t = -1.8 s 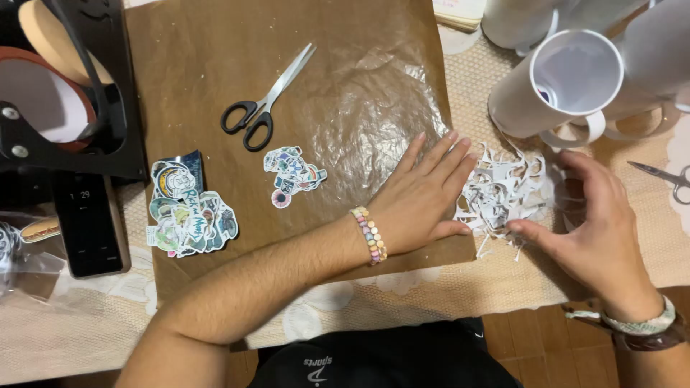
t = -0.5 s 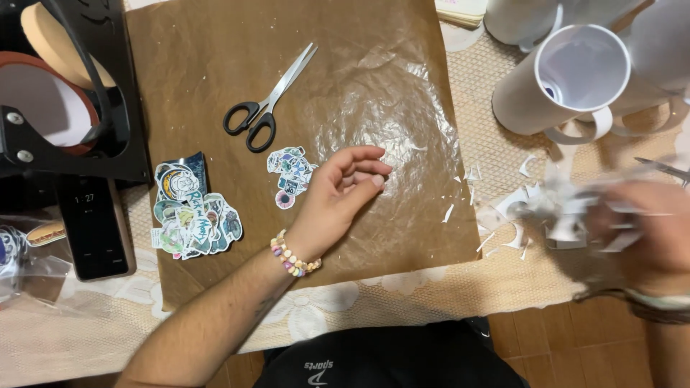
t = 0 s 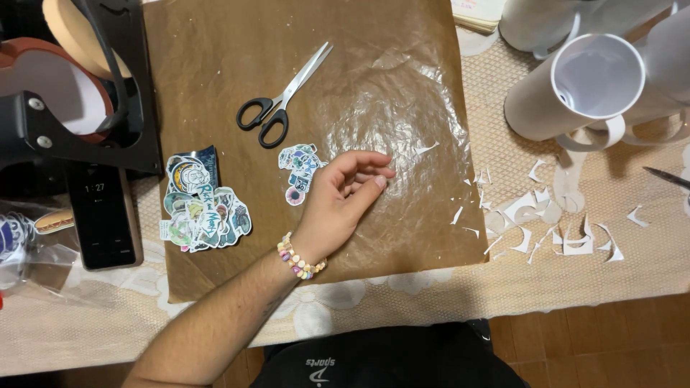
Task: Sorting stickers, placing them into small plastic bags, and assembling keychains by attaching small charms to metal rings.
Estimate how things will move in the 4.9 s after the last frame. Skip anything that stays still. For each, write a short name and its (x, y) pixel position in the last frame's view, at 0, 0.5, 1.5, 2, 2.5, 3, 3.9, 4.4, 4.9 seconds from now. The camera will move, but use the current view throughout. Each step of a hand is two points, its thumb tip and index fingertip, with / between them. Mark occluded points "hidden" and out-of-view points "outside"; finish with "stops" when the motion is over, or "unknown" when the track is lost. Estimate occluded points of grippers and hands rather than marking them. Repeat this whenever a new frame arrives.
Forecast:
loose white paper scraps: (544, 219) (544, 219) (530, 217) (529, 214) (537, 215) (557, 210) (554, 201) (559, 197) (559, 197)
black-handled scissors: (280, 101) (280, 101) (280, 101) (280, 101) (280, 101) (280, 101) (280, 101) (280, 101) (299, 109)
large pile of stickers: (205, 211) (205, 211) (205, 211) (205, 211) (205, 211) (205, 211) (205, 211) (205, 211) (220, 214)
left hand: (384, 179)/(388, 158) (395, 176)/(405, 164) (418, 185)/(440, 141) (407, 214)/(429, 164) (414, 223)/(435, 181) (412, 227)/(434, 183) (405, 229)/(424, 185) (337, 240)/(332, 231) (212, 245)/(182, 213)

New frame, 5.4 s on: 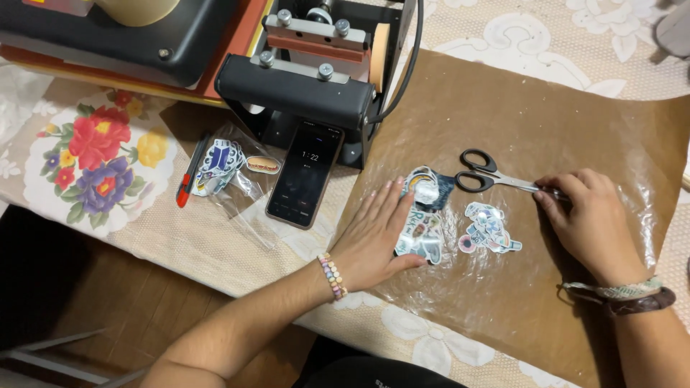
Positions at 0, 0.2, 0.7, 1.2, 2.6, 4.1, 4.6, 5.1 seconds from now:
black-handled scissors: (501, 179) (499, 179) (497, 179) (499, 179) (508, 178) (516, 177) (512, 171) (559, 190)
clear plastic bag of stickers: (234, 178) (234, 178) (234, 178) (225, 163) (236, 174) (223, 202) (367, 129) (556, 32)
left hand: (423, 263)/(409, 191) (420, 267)/(409, 175) (272, 170)/(283, 165) (275, 181)/(271, 170) (286, 236)/(262, 230) (184, 203)/(196, 184) unknown
right hand: (538, 195)/(544, 187) (539, 194)/(543, 184) (540, 200)/(541, 188) (541, 200)/(543, 188) (553, 202)/(557, 199) (538, 210)/(548, 186) (523, 188)/(512, 172) (559, 225)/(554, 195)

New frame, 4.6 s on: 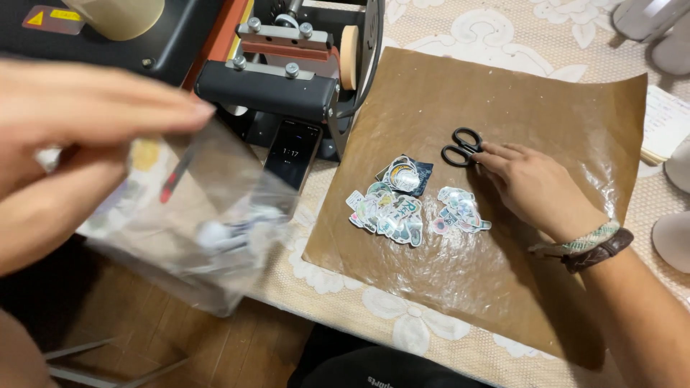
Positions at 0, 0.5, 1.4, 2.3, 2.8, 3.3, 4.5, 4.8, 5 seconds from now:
black-handled scissors: (477, 155) (520, 170) stops
large pile of stickers: (389, 207) (389, 207) (389, 207) (389, 207) (394, 210) (401, 219) (388, 219) stops
small pile of stickers: (458, 211) (458, 211) (452, 209) (463, 207) (460, 210) (470, 203) (477, 193) stops
clear plastic bag of stickers: (335, 121) (497, 23) (423, 111) stops
dark blue square sticker: (415, 176) (415, 176) (415, 176) (415, 176) (415, 176) (415, 176) (416, 179) (419, 180) (437, 182)
right hand: (484, 170)/(476, 156) (518, 202)/(513, 175) (459, 228)/(461, 186) (455, 234)/(464, 199) (447, 241)/(444, 214) (447, 249)/(437, 229) (418, 187)/(434, 175) (435, 182)/(443, 175) (459, 187)/(462, 173)

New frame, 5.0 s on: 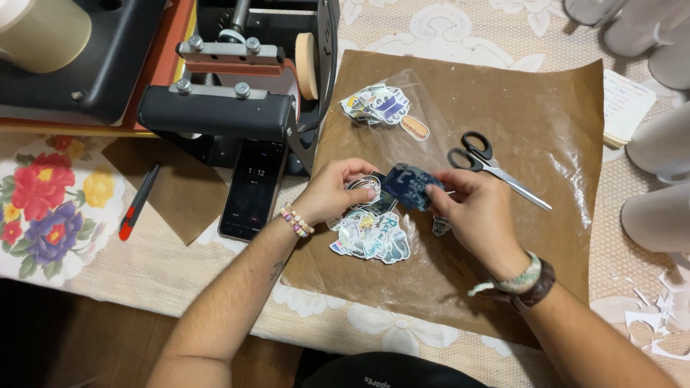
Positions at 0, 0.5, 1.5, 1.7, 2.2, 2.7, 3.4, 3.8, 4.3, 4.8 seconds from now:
large pile of stickers: (370, 228) (368, 228) (366, 227) (371, 230) (388, 242) (382, 230) (380, 227) (399, 224) (484, 221) (481, 208)
dark blue square sticker: (411, 188) (537, 175) (536, 184) stops
left hand: (377, 195)/(381, 173) (372, 198)/(378, 179) (350, 261)/(342, 213) (356, 251)/(349, 211) (388, 278)/(368, 204) (392, 258)/(366, 186) (384, 255)/(363, 179) (398, 261)/(382, 176) (435, 174)/(437, 180) (408, 154)/(420, 160)
right hand: (433, 192)/(435, 176) (559, 173)/(564, 165) (371, 255)/(366, 175) (371, 245)/(370, 181) (372, 222)/(373, 192) (380, 244)/(375, 219) (370, 230)/(376, 216) (381, 240)/(381, 219) (467, 218)/(466, 208) (459, 205)/(456, 194)

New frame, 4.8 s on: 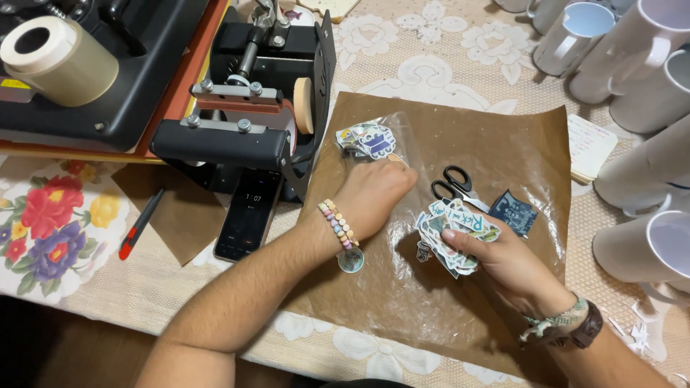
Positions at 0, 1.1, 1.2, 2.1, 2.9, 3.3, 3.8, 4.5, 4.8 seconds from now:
large pile of stickers: (456, 235) (414, 160) (408, 155) (376, 137) hidden hidden hidden hidden hidden
left hand: (391, 184)/(402, 190) (391, 185)/(413, 158) (394, 185)/(413, 159) (390, 173)/(407, 144) (377, 165)/(403, 160) (371, 167)/(396, 166) (369, 163)/(393, 160) (394, 174)/(416, 149) (395, 180)/(416, 155)
right hand: (434, 231)/(433, 222) (412, 165)/(411, 166) (409, 164)/(407, 165) (390, 162)/(391, 153) (357, 288)/(354, 247) (344, 269)/(352, 236) (346, 259)/(348, 250) (395, 162)/(389, 155) (377, 152)/(369, 143)

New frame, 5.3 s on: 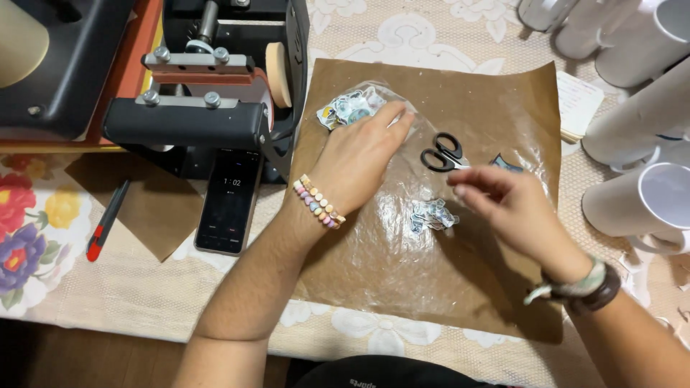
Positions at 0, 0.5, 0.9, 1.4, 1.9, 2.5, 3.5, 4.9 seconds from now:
clear plastic bag of stickers: (369, 114) (378, 93) (413, 101) (374, 117) (390, 143) (409, 145) (423, 126) (407, 170)
left hand: (362, 150)/(406, 115) (369, 54)/(384, 9) (433, 98)/(410, 27) (470, 92)/(446, 76) (438, 97)/(387, 55) (362, 106)/(395, 92) (315, 128)/(355, 140) (383, 152)/(395, 147)
right hand: (458, 196)/(447, 181) (417, 151)/(452, 80) (412, 85)/(504, 23) (430, 81)/(424, 63) (411, 88)/(424, 78) (447, 87)/(458, 68) outside (439, 160)/(432, 153)

